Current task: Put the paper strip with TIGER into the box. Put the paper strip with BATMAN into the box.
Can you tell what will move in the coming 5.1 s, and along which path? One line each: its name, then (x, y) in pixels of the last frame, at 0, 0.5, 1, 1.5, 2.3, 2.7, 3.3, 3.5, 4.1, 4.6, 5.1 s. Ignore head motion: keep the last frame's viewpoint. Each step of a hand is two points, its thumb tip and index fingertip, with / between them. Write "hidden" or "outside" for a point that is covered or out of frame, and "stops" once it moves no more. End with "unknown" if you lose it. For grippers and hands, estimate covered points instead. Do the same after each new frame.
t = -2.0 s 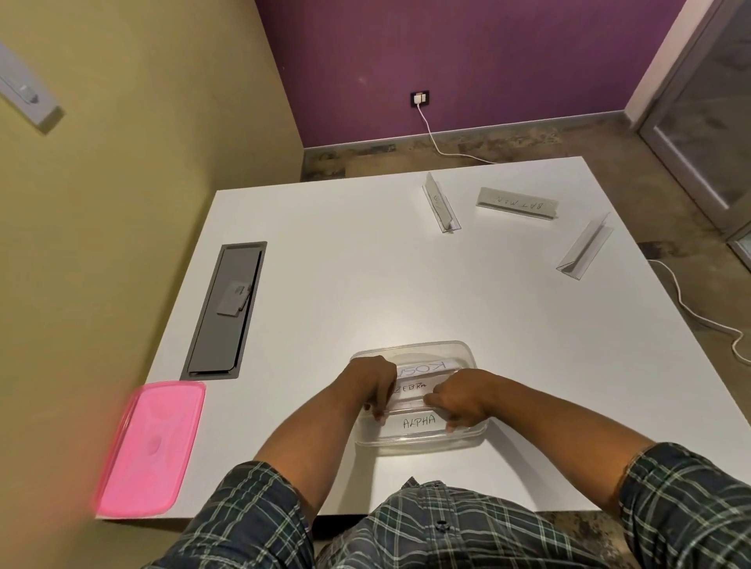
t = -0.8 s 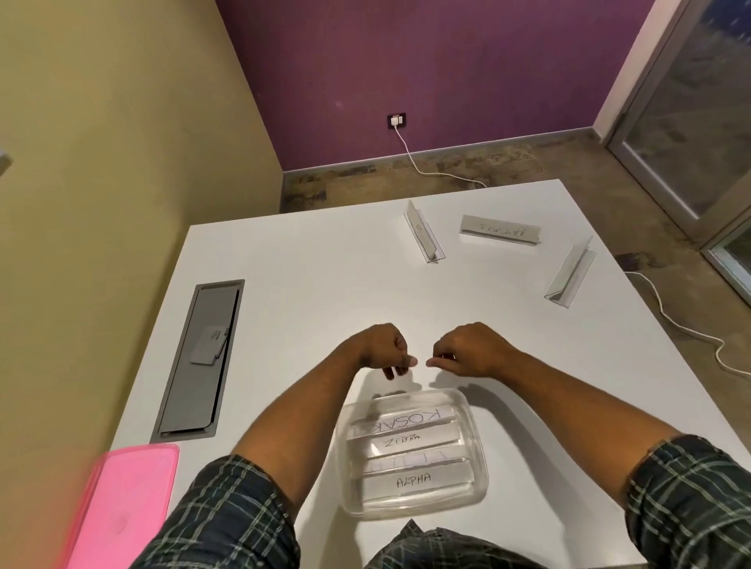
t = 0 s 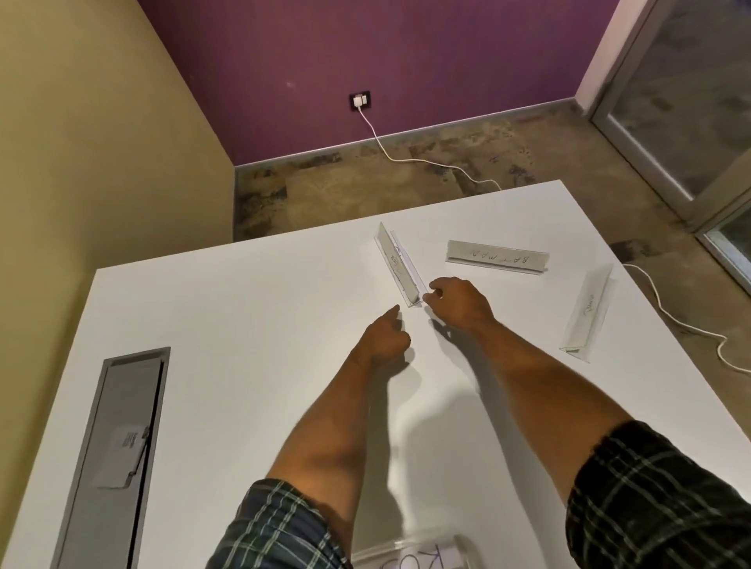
TIGER paper name strip: (400, 265) (392, 265) (371, 309) (388, 451) outside outside outside outside outside stops
left hand: (400, 336)/(394, 308) (420, 324)/(408, 296) (383, 359)/(388, 352) (346, 544)/(365, 506) outside outside outside outside (402, 406)/(385, 422) (446, 301)/(428, 269) (471, 263)/(445, 226)
right hand: (428, 295)/(431, 287) (421, 297)/(414, 304) (405, 363)/(398, 366) (424, 466)/(444, 369) outside/(423, 568) outside/(427, 565) outside/(433, 564) outside/(431, 568) (517, 430)/(505, 420) (538, 306)/(553, 277) (538, 273)/(559, 245)

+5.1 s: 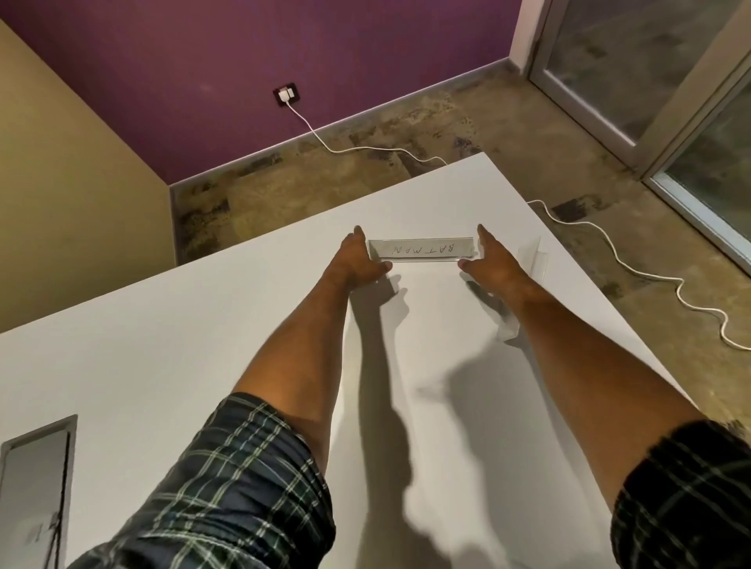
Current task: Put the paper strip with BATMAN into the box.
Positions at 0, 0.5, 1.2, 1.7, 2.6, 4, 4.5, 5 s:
BATMAN paper name strip: (422, 249) (423, 263) (389, 381) (281, 518) outside outside outside outside
left hand: (388, 264)/(357, 227) (389, 270)/(368, 248) (306, 395)/(306, 364) (242, 553)/(247, 523) outside outside outside outside
right hand: (463, 262)/(481, 227) (474, 264)/(473, 252) (460, 374)/(453, 373) (365, 540)/(362, 525) outside outside outside outside

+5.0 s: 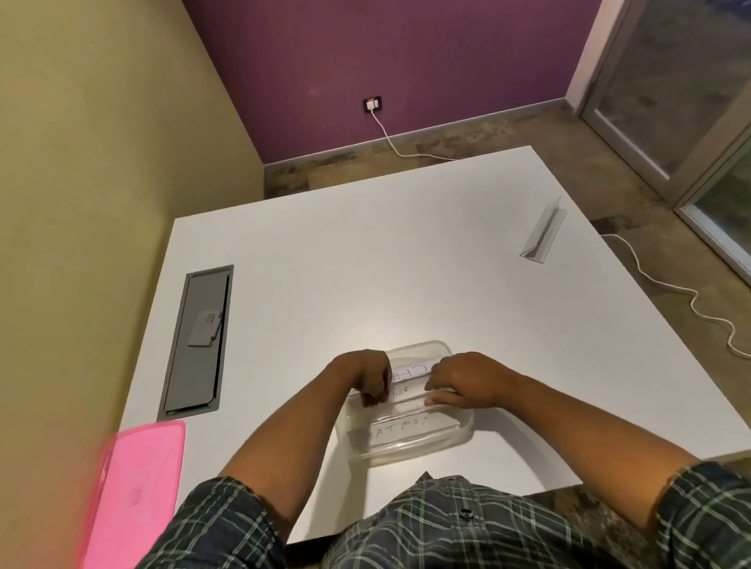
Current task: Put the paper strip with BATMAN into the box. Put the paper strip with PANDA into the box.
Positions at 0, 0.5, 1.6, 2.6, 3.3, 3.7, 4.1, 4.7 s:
PANDA paper name strip: (543, 231) (543, 231) (549, 226) (473, 235) (399, 297) (394, 348) (399, 382) (397, 390)
left hand: (372, 391)/(378, 396) (440, 305)/(449, 314) (536, 259)/(535, 241) (491, 251)/(461, 239) (360, 305)/(379, 298) (356, 350)/(375, 343) (361, 396)/(374, 376) (353, 398)/(353, 385)
right hand: (428, 394)/(433, 389) (521, 299)/(513, 295) (533, 244)/(529, 254) (511, 262)/(498, 268) (434, 283)/(438, 242) (435, 365)/(412, 330) (434, 383)/(420, 354) (432, 375)/(427, 364)

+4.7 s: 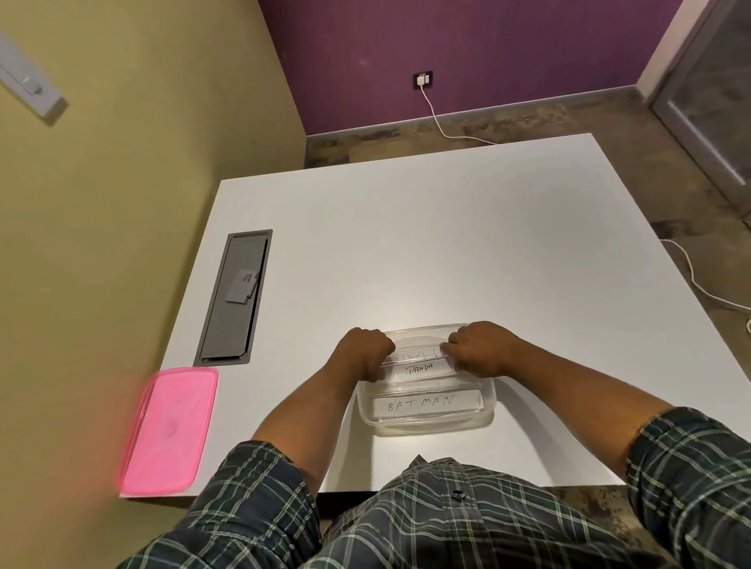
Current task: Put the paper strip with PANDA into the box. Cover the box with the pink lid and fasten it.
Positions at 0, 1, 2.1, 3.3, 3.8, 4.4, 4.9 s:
pink plastic lid: (169, 427) (169, 427) (143, 430) (155, 371) (260, 289) (371, 287) (412, 336)
left hand: (376, 371)/(377, 358) (357, 341)/(349, 349) (208, 462)/(189, 452) (190, 406)/(173, 419) (258, 311)/(261, 294) (334, 314)/(330, 300) (355, 332)/(348, 351)
right hand: (457, 359)/(453, 347) (414, 335)/(432, 336) (205, 383)/(198, 375) (242, 319)/(226, 332) (288, 272)/(290, 252) (428, 284)/(432, 281) (467, 314)/(465, 306)

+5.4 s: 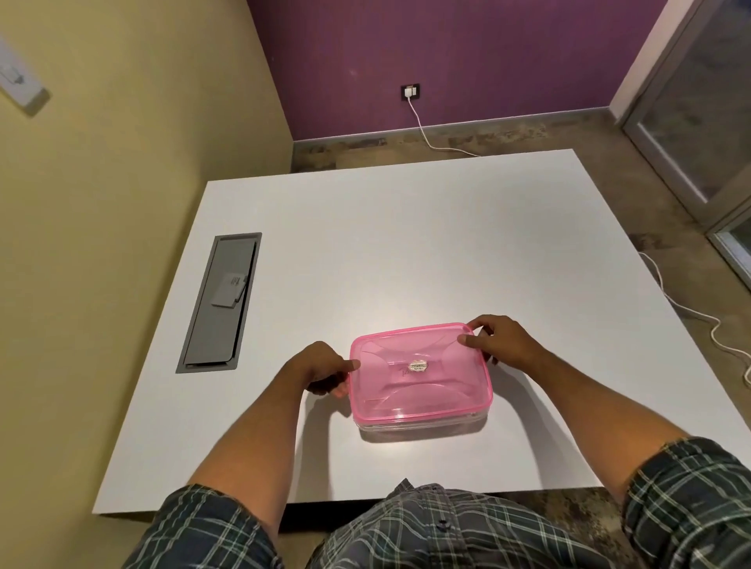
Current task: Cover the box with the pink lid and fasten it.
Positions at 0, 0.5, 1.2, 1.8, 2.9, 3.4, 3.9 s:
left hand: (360, 363)/(345, 382) (355, 370)/(347, 364) (352, 347)/(354, 331) (354, 405)/(350, 325) (352, 394)/(352, 351) (360, 409)/(351, 361) (355, 407)/(345, 352)
right hand: (460, 340)/(467, 336) (459, 333)/(472, 338) (466, 321)/(471, 332) (467, 397)/(458, 309) (471, 407)/(445, 310) (479, 409)/(444, 313) (475, 406)/(451, 309)

